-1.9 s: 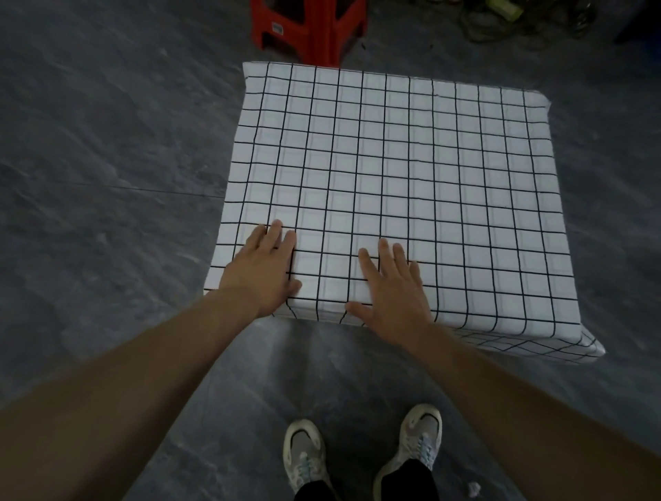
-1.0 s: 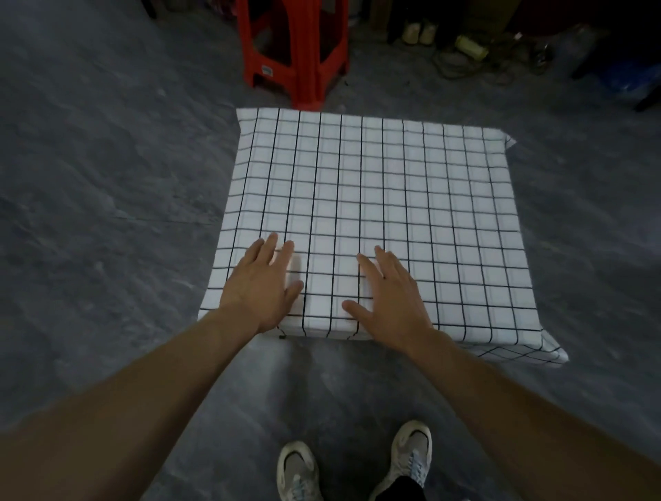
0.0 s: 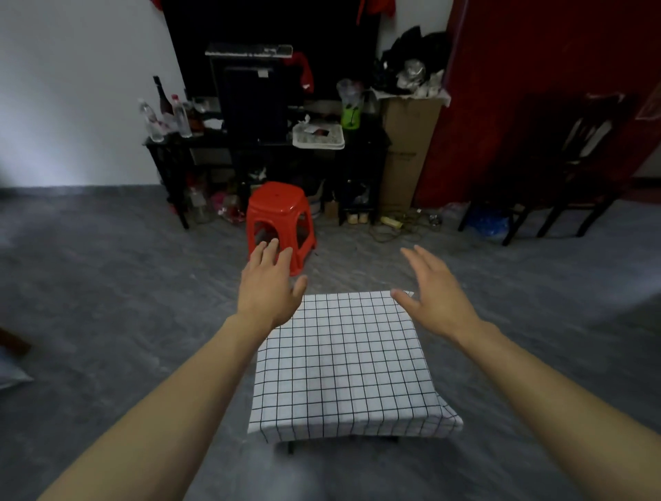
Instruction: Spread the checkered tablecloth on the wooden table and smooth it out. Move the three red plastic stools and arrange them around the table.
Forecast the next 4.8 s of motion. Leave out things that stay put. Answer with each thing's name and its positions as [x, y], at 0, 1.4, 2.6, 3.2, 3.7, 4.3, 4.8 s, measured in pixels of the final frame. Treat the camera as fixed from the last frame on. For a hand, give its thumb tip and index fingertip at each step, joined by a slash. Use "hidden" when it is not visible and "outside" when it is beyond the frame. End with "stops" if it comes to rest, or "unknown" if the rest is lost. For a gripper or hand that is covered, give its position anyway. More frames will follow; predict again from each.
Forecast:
left hand: [302, 274]/[286, 247] [148, 271]/[128, 244] [118, 163]/[114, 149] [158, 127]/[159, 120] [212, 135]/[214, 130] [260, 170]/[260, 167] [270, 192]/[267, 180]
right hand: [392, 289]/[405, 246] [223, 261]/[236, 221] [167, 158]/[183, 138] [186, 126]/[203, 112] [237, 135]/[252, 129] [273, 172]/[287, 169] [275, 193]/[296, 191]

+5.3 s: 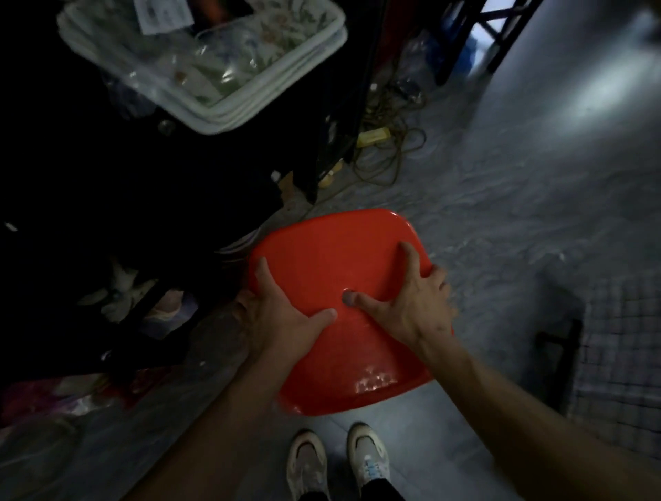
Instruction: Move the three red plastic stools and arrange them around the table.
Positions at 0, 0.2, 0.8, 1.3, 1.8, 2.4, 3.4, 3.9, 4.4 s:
tall red plastic stool: [345, 308] [395, 278] outside outside outside outside outside outside outside
left hand: [337, 308]/[257, 252] [411, 271]/[308, 183] unknown
right hand: [344, 291]/[406, 240] [427, 243]/[517, 190] unknown

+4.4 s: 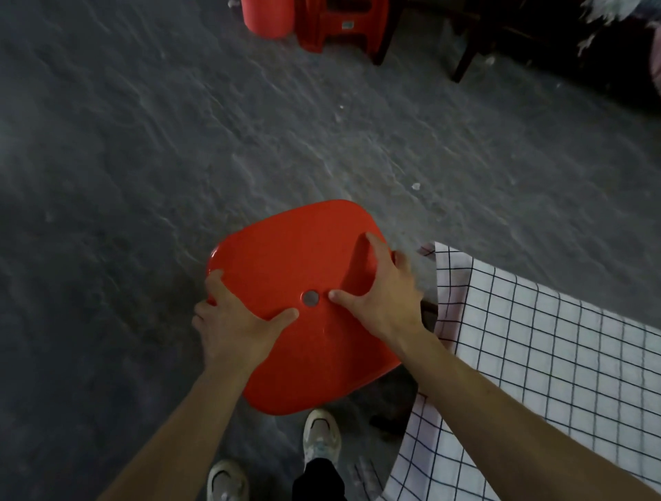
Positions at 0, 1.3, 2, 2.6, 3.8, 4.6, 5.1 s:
tall red plastic stool: [311, 306] [332, 303] [313, 318] [313, 318] hidden hidden hidden
left hand: [295, 311]/[217, 269] [294, 306]/[243, 266] unknown
right hand: [326, 290]/[369, 231] [348, 292]/[380, 255] unknown

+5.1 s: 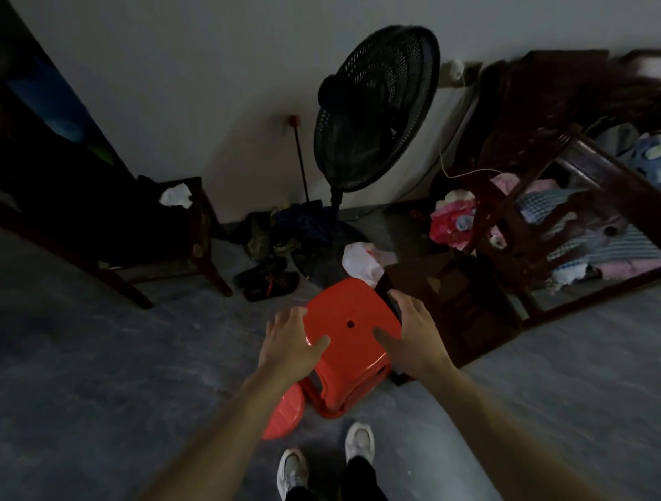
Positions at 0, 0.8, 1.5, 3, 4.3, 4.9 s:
tall red plastic stool: [347, 341] [350, 341] [350, 346] [511, 362] outside outside
left hand: [329, 335]/[304, 308] [338, 324]/[314, 296] [337, 326]/[307, 300] [571, 360]/[539, 225] outside outside
right hand: [369, 322]/[394, 289] [351, 318]/[370, 286] [346, 322]/[370, 291] [610, 380]/outside outside outside

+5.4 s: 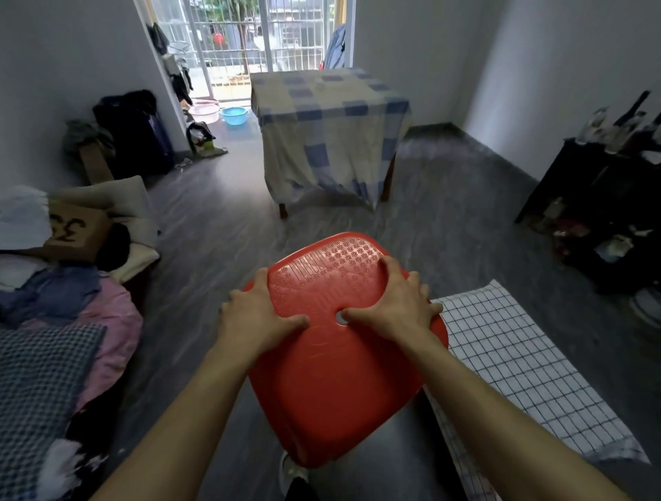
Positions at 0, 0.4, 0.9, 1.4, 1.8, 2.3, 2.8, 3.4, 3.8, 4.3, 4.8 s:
tall red plastic stool: [341, 344] [327, 245] [370, 195] [403, 169] [416, 188] [419, 222] [421, 240] stops
left hand: [313, 318]/[267, 269] [309, 231]/[281, 198] [357, 185]/[336, 161] [392, 167]/[378, 149] [403, 188]/[396, 171] [409, 222]/[406, 202] [411, 239]/[409, 220] [412, 245]/[416, 226] [413, 245]/[416, 226] [457, 198]/[458, 198] [494, 196]/[514, 201]
right hand: [336, 315]/[384, 255] [326, 226]/[371, 190] [369, 183]/[402, 166] [402, 164]/[435, 152] [416, 183]/[446, 178] [419, 219]/[447, 217] [421, 239]/[448, 237] [417, 249]/[445, 241] [421, 247]/[449, 241] [458, 210]/[491, 206] [481, 206]/[521, 213]

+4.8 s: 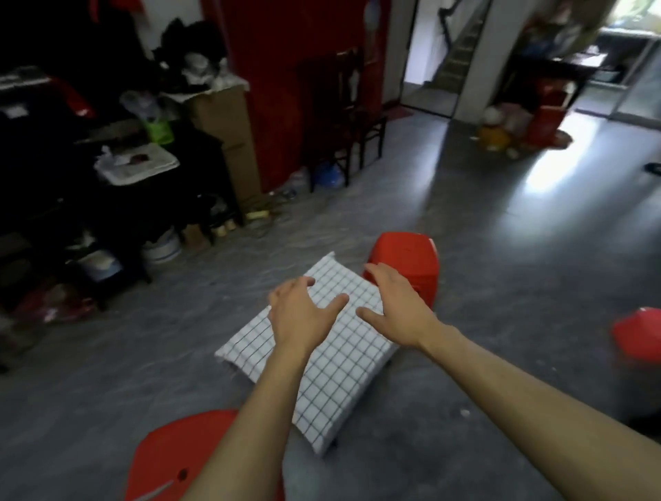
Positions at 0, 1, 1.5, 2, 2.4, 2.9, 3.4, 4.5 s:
small round red plastic stool: [639, 334] [639, 334] [639, 334] [639, 334] [639, 334] [639, 334] [639, 334] outside
left hand: [345, 292]/[314, 279] outside outside outside outside outside outside outside/[656, 278]
right hand: [355, 308]/[366, 262] outside outside outside outside outside outside outside

